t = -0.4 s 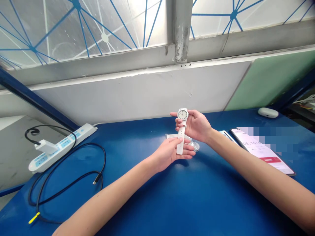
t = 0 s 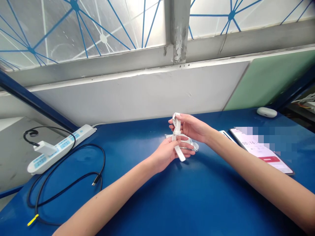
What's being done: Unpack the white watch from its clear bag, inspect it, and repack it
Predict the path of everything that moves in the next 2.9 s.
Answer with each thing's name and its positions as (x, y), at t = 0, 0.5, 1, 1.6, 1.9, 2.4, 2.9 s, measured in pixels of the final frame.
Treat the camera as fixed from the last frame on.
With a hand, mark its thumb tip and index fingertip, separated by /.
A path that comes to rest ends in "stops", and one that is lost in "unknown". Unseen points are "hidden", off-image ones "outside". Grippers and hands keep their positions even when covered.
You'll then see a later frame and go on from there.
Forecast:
white wristwatch: (177, 129) (176, 129) (179, 127) (182, 125) (186, 119) (178, 121) (180, 128)
left hand: (187, 140)/(189, 140) (187, 137)/(192, 141) (187, 139)/(192, 142) (186, 136)/(195, 144) (201, 164)/(199, 136) (183, 135)/(185, 129) (188, 139)/(193, 145)
right hand: (175, 116)/(173, 120) (173, 122)/(165, 123) (176, 119)/(167, 118) (180, 115)/(171, 110) (189, 105)/(181, 102) (178, 113)/(176, 114) (186, 103)/(173, 118)

